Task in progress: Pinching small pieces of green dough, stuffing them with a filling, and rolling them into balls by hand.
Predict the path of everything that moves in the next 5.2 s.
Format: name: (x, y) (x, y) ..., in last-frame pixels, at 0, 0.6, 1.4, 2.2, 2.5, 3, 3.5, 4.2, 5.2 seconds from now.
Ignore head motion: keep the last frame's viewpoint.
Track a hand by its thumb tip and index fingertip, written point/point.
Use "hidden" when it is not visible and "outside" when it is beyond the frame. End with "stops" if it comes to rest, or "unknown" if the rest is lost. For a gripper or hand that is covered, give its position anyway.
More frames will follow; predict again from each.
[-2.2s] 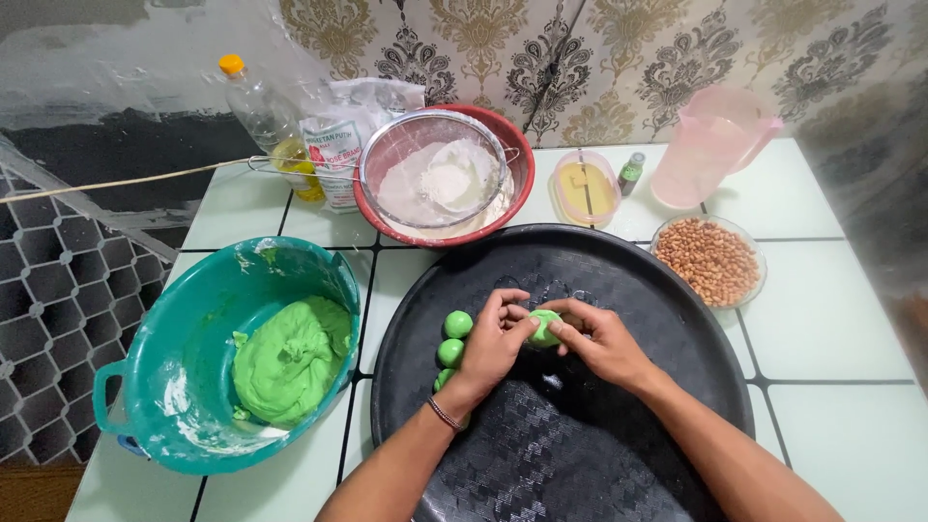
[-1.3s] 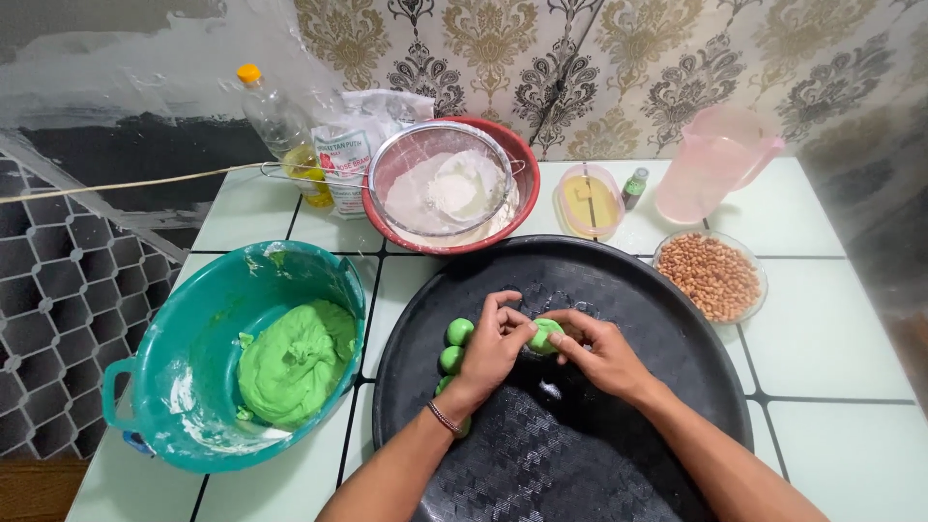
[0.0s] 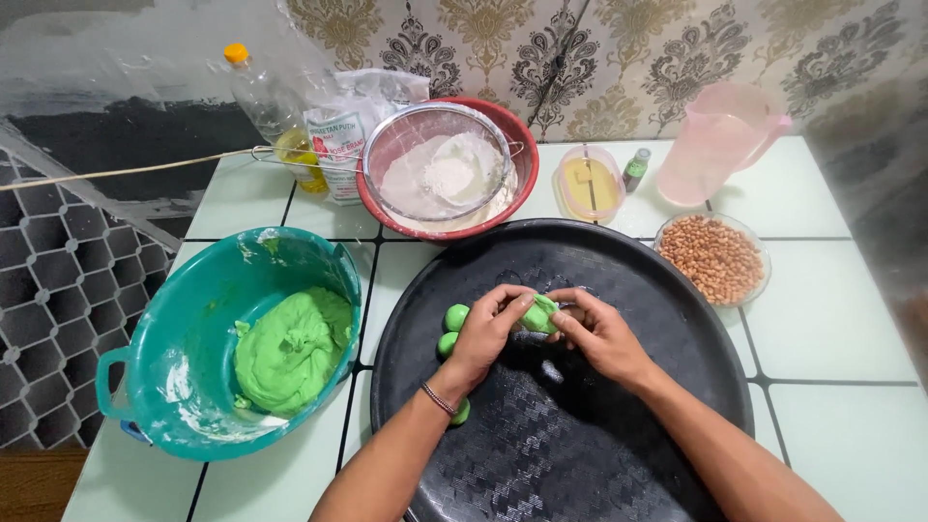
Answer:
left hand: (534, 298)/(533, 290) (543, 312)/(543, 304) (545, 319)/(543, 298) (547, 321)/(541, 297) (545, 318)/(540, 297) (538, 310)/(540, 301) (531, 300)/(541, 303) (533, 303)/(541, 316) (535, 303)/(538, 296)
right hand: (554, 318)/(540, 295) (558, 314)/(547, 312) (567, 306)/(546, 301) (568, 304)/(548, 297) (565, 307)/(554, 293) (569, 307)/(560, 291) (559, 317)/(552, 300) (558, 317)/(543, 297) (554, 325)/(548, 297)

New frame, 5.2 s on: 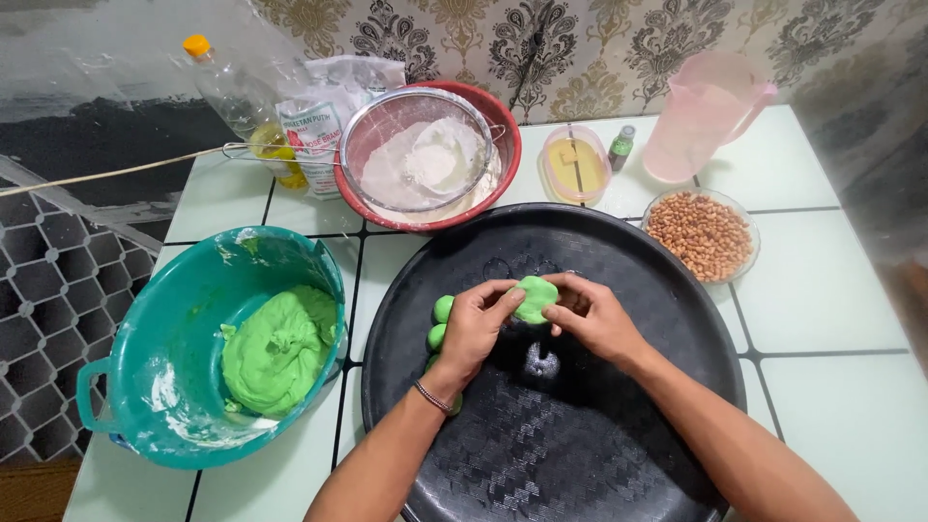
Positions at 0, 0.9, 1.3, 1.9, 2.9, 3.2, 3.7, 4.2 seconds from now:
small piece of green dough: (535, 299) (543, 302) (522, 300) (513, 302) (495, 261) (527, 242) (531, 246) (527, 270)
left hand: (521, 290)/(524, 283) (534, 306)/(523, 282) (514, 293)/(517, 287) (521, 304)/(509, 285) (459, 227)/(481, 246) (459, 207)/(507, 232) (456, 211)/(512, 230) (470, 229)/(507, 255)
right hand: (542, 312)/(535, 284) (553, 292)/(537, 283) (550, 297)/(537, 279) (596, 180)/(586, 178) (575, 196)/(562, 177) (528, 310)/(505, 298) (532, 333)/(504, 294) (557, 302)/(526, 264)

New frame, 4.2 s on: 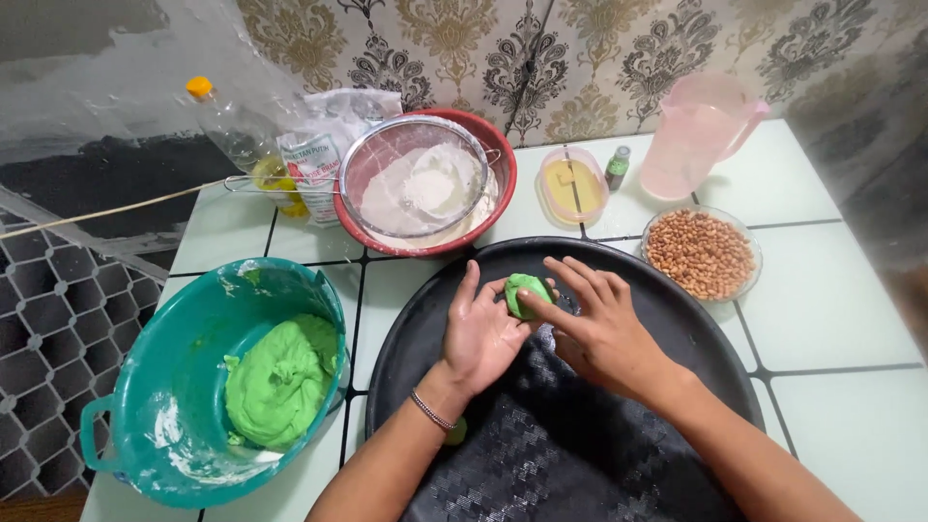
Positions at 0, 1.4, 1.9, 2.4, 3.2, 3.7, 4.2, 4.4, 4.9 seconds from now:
small piece of green dough: (526, 296) (531, 305) (538, 316) (540, 314) (542, 322) (539, 321) (546, 317) (542, 320) (520, 324)
left hand: (469, 257)/(506, 280) (478, 264)/(515, 287) (484, 268)/(530, 291) (493, 275)/(530, 289) (525, 313)/(518, 283) (524, 320)/(509, 290) (540, 320)/(541, 309) (539, 316)/(539, 310) (525, 333)/(516, 310)
right hand: (558, 327)/(525, 291) (577, 342)/(521, 320) (582, 335)/(526, 305) (582, 342)/(534, 294) (554, 312)/(547, 299) (551, 311)/(543, 302) (561, 305)/(553, 292) (553, 316)/(542, 304) (540, 330)/(528, 318)

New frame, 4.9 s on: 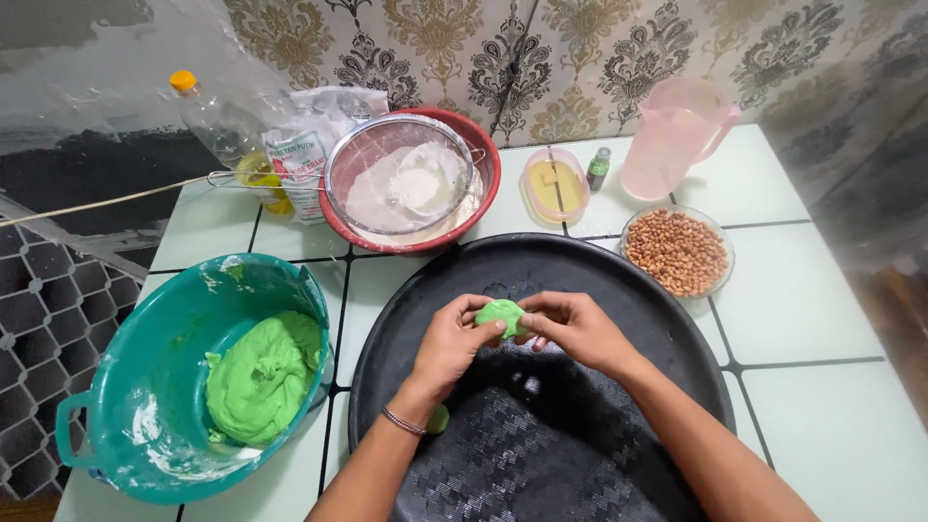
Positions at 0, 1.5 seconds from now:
right hand: (519, 323)/(507, 311) (510, 304)/(494, 295)

